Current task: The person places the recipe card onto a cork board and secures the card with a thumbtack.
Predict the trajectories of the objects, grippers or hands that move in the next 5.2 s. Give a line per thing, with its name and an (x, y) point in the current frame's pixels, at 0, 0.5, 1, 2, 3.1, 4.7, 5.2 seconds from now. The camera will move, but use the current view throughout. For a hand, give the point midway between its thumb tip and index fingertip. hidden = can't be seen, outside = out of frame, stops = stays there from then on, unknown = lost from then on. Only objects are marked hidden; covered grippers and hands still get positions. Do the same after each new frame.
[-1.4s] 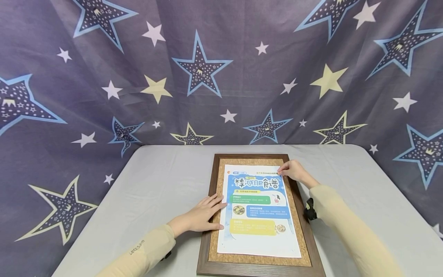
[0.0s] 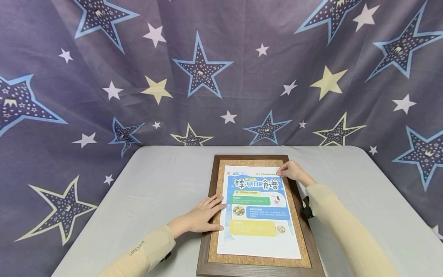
right hand: (270, 173) (272, 173) (272, 173) (274, 172) (279, 176) (305, 198) (309, 206)

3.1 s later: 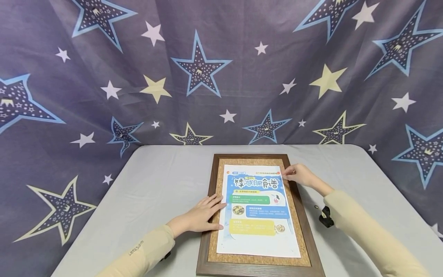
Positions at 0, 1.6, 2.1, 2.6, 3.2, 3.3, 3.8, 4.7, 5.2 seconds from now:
right hand: (278, 175) (304, 197) (308, 205) (309, 208) (309, 207) (309, 207) (309, 206) (309, 206) (307, 203)

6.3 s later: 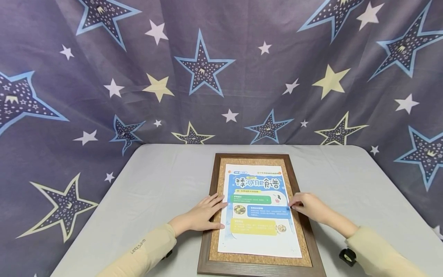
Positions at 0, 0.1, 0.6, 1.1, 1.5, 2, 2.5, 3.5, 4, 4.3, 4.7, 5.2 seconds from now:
black thumbtack: (290, 207) (287, 208) (276, 213) (264, 219) (252, 227) (242, 234) (235, 239) (227, 245) stops
right hand: (285, 206) (283, 207) (271, 212) (258, 218) (247, 225) (237, 233) (231, 237) (224, 242) stops

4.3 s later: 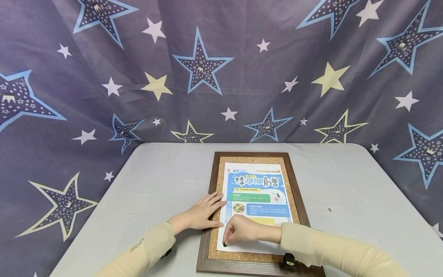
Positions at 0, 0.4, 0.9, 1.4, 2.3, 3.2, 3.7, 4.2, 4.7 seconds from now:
right hand: (222, 242) (223, 241) (222, 241) (222, 241) (231, 229) (251, 212) (268, 206) (285, 204) (299, 205)

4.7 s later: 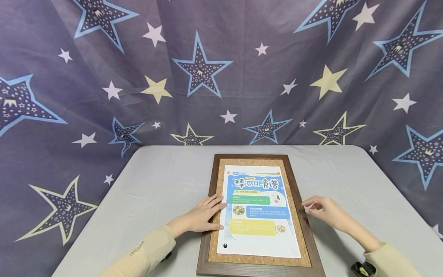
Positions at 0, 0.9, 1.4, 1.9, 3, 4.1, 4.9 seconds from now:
pink thumbtack: (329, 211) (329, 211) (329, 211) (329, 211) (330, 212) (327, 212) (317, 214)
right hand: (299, 206) (319, 209) (325, 212) (324, 212) (325, 213) (322, 212) (312, 212)

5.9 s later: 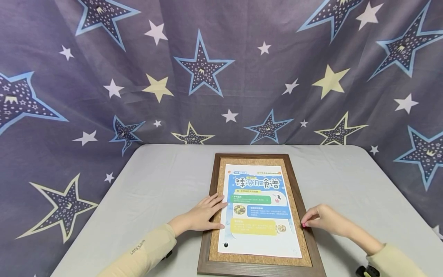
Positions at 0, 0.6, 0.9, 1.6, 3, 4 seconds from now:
pink thumbtack: (303, 225) (300, 237) (298, 241) (297, 247) stops
right hand: (298, 224) (293, 235) (292, 239) (292, 245) stops

